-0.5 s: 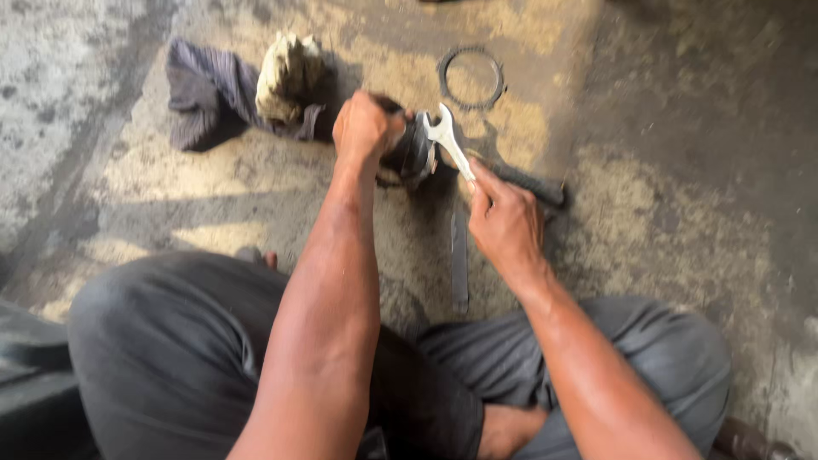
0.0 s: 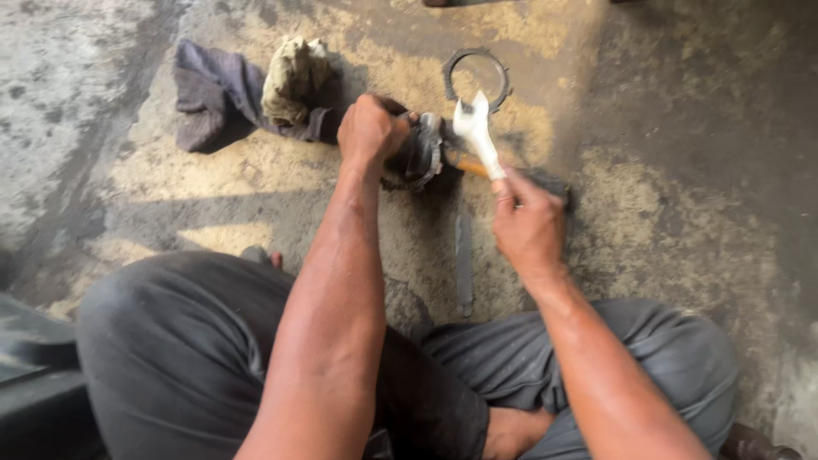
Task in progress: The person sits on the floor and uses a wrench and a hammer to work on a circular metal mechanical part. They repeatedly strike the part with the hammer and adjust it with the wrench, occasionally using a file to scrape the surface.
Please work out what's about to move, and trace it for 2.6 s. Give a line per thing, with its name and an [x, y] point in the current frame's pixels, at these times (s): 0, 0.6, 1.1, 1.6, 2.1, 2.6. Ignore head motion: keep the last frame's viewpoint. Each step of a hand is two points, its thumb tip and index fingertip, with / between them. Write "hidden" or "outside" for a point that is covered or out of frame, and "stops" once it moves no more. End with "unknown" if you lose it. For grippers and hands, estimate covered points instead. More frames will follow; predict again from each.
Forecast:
silver open-end wrench: [489, 156] [515, 159] [525, 148] stops
flat metal file: [464, 263] [464, 263] [463, 234] [462, 152] [435, 130] [438, 134]
left hand: [416, 110]/[401, 104] [414, 112]/[401, 111] [409, 100]/[400, 105] [428, 118]/[419, 114] [427, 122]/[414, 116] [426, 121]/[413, 107]
right hand: [493, 178]/[498, 149] [502, 195]/[516, 166] [460, 260]/[485, 227] [482, 164]/[477, 151] [446, 129]/[448, 132] [448, 139]/[445, 137]

